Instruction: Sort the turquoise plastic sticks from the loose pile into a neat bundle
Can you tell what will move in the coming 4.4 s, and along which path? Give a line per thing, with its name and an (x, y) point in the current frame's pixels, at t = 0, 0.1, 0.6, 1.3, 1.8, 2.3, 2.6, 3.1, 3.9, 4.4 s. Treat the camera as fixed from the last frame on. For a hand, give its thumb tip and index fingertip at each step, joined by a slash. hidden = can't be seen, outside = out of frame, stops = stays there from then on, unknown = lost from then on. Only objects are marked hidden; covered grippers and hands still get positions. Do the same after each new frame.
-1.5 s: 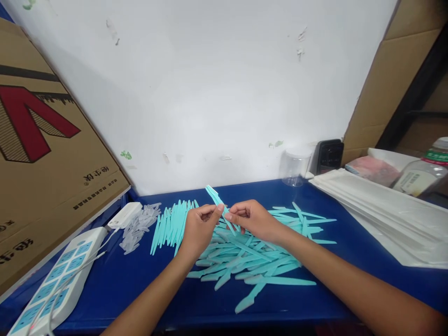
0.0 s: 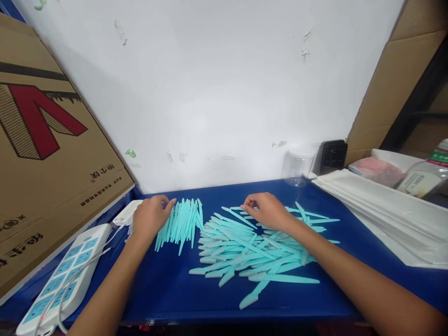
pair of turquoise plastic sticks: (238, 217) (239, 217) (234, 216) (231, 207) (230, 202) (231, 197) (230, 200) (231, 205) (232, 199) (242, 194)
clear plastic caps: hidden hidden hidden hidden hidden hidden hidden hidden (215, 196) (150, 205)
left hand: (177, 200)/(170, 208) (189, 192)/(183, 198) (221, 213)/(219, 210) (221, 204)/(224, 204) (219, 200)/(219, 201) (219, 200)/(218, 199) (218, 198)/(218, 198) (223, 205)/(226, 201) (214, 196)/(217, 195) (154, 208)/(150, 209)
right hand: (242, 207)/(246, 212) (241, 215)/(246, 215) (239, 221)/(244, 219) (242, 210)/(244, 212) (241, 201)/(237, 203) (240, 196)/(235, 195) (237, 201)/(235, 201) (236, 206)/(233, 213) (242, 197)/(240, 206) (246, 195)/(242, 199)

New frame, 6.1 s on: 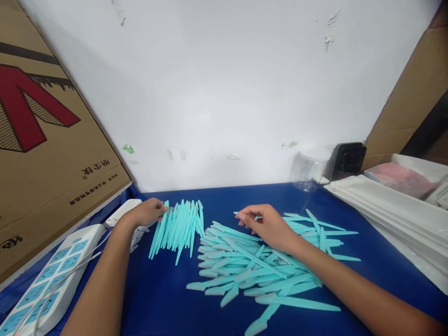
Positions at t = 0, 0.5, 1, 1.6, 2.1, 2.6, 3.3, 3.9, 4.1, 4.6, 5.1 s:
turquoise plastic stick: hidden hidden (253, 215) (251, 224) (248, 220) (243, 216) (231, 189) (241, 195) (240, 196) (242, 206) (245, 209)
turquoise plastic stick: hidden hidden hidden hidden hidden (255, 226) (267, 190) (248, 207) (247, 208) (246, 211) (245, 213)
left hand: (175, 211)/(160, 219) (178, 212)/(167, 216) (174, 203)/(166, 208) (222, 210)/(219, 213) (224, 213)/(223, 216) (228, 217)/(228, 221) (214, 198)/(217, 211) (222, 202)/(225, 209) (222, 203)/(224, 210) (228, 209)/(229, 218) (227, 209)/(227, 217)
right hand: (239, 214)/(237, 223) (241, 214)/(238, 221) (256, 209)/(255, 209) (253, 223)/(259, 224) (251, 220)/(256, 226) (248, 224)/(249, 220) (262, 189)/(261, 197) (248, 207)/(249, 210) (247, 209)/(247, 210) (243, 212)/(243, 203) (244, 213)/(242, 210)

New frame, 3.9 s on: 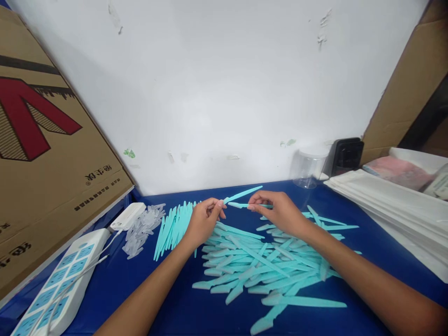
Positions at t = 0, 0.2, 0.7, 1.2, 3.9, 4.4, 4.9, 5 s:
turquoise plastic stick: (242, 194) (241, 195) (244, 204) (247, 208) (250, 202) (251, 202) (251, 198) (252, 198)
left hand: (223, 202)/(227, 209) (224, 202)/(226, 209) (230, 208)/(231, 217) (229, 208)/(229, 216) unknown
right hand: (249, 206)/(251, 208) (249, 208)/(248, 208) (245, 210)/(244, 201) (246, 212)/(244, 208) (251, 206)/(252, 210) (251, 206)/(252, 210) (250, 203)/(251, 207) (249, 202)/(250, 205)

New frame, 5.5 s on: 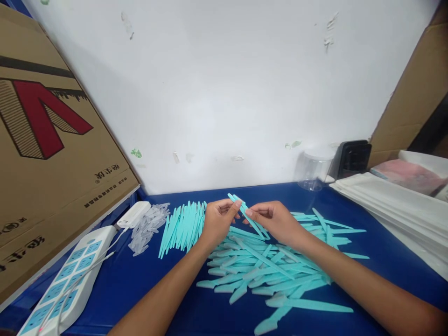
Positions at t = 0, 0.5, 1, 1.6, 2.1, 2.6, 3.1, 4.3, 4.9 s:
turquoise plastic stick: (251, 215) (247, 221) (209, 209) (192, 221) hidden hidden hidden hidden hidden
turquoise plastic stick: (247, 217) (246, 222) (208, 211) (190, 222) hidden hidden hidden hidden hidden
pair of turquoise plastic sticks: hidden hidden hidden hidden (244, 234) (242, 231) (241, 228) (249, 215) (249, 199)
left hand: (243, 201)/(243, 211) (246, 207)/(248, 214) (215, 194)/(214, 196) (199, 210)/(190, 205) (196, 210)/(188, 205) (220, 204)/(220, 203) (226, 209)/(227, 208) (235, 213)/(234, 220) (225, 199)/(225, 203)
right hand: (245, 213)/(247, 223) (246, 216)/(264, 228) (249, 210)/(251, 223) (252, 209)/(256, 222) (251, 214)/(255, 224) (249, 232)/(254, 235) (249, 233)/(258, 236) (253, 215)/(256, 219) (262, 197)/(260, 200)

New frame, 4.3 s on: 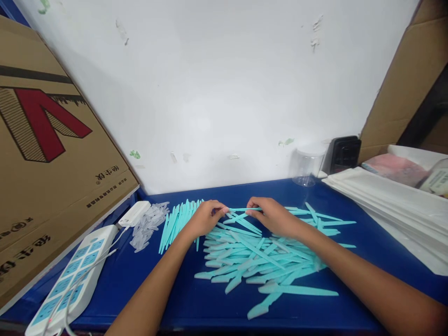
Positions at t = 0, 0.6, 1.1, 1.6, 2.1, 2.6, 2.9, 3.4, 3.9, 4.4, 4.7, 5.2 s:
pair of turquoise plastic sticks: (243, 210) (243, 195) (246, 202) (241, 202) (247, 214) (249, 219) (247, 217) (247, 215) (255, 196) (253, 197) (251, 198) (239, 206)
clear plastic caps: hidden hidden hidden hidden hidden hidden hidden (228, 213) (188, 194) (161, 211) hidden hidden
left hand: (230, 209)/(230, 216) (220, 195)/(221, 200) (228, 204)/(229, 214) (222, 198)/(221, 212) (227, 204)/(226, 218) (229, 207)/(222, 222) (232, 209)/(221, 225) (231, 208)/(216, 218) (189, 191)/(180, 202) (166, 210)/(159, 217) (189, 193)/(187, 196) (235, 204)/(237, 206)
right hand: (247, 210)/(250, 214) (255, 193)/(254, 196) (249, 198)/(250, 199) (259, 182)/(252, 199) (248, 207)/(249, 231) (251, 215)/(247, 233) (249, 213)/(255, 230) (250, 211)/(256, 227) (259, 194)/(263, 207) (256, 196)/(259, 208) (255, 196)/(257, 207) (246, 205)/(251, 215)

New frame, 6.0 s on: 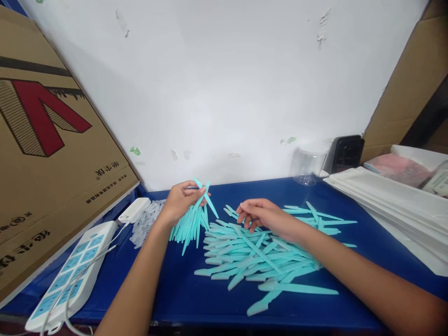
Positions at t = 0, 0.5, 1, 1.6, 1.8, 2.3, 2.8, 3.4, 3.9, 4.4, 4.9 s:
pair of turquoise plastic sticks: (206, 199) (190, 202) (190, 204) (188, 213) (188, 215) hidden hidden hidden hidden hidden hidden
pair of turquoise plastic sticks: (239, 217) (239, 217) (239, 217) (239, 217) (239, 217) (242, 215) (238, 205) (239, 203) (238, 204) (236, 212) (238, 214)
left hand: (208, 189)/(203, 191) (198, 194)/(195, 191) (200, 197)/(192, 192) (196, 205)/(189, 197) (193, 204)/(187, 198) (210, 194)/(210, 193) (221, 194)/(226, 190) (220, 195)/(226, 195) (219, 193)/(225, 193) (222, 195)/(227, 198) (222, 195)/(228, 198)
right hand: (241, 205)/(238, 215) (241, 204)/(243, 213) (242, 206)/(243, 215) (243, 208)/(243, 216) (245, 212)/(249, 217) (250, 219)/(253, 222) (244, 209)/(245, 218) (244, 204)/(246, 211) (242, 206)/(243, 212) (243, 209)/(239, 223) (241, 210)/(240, 224)

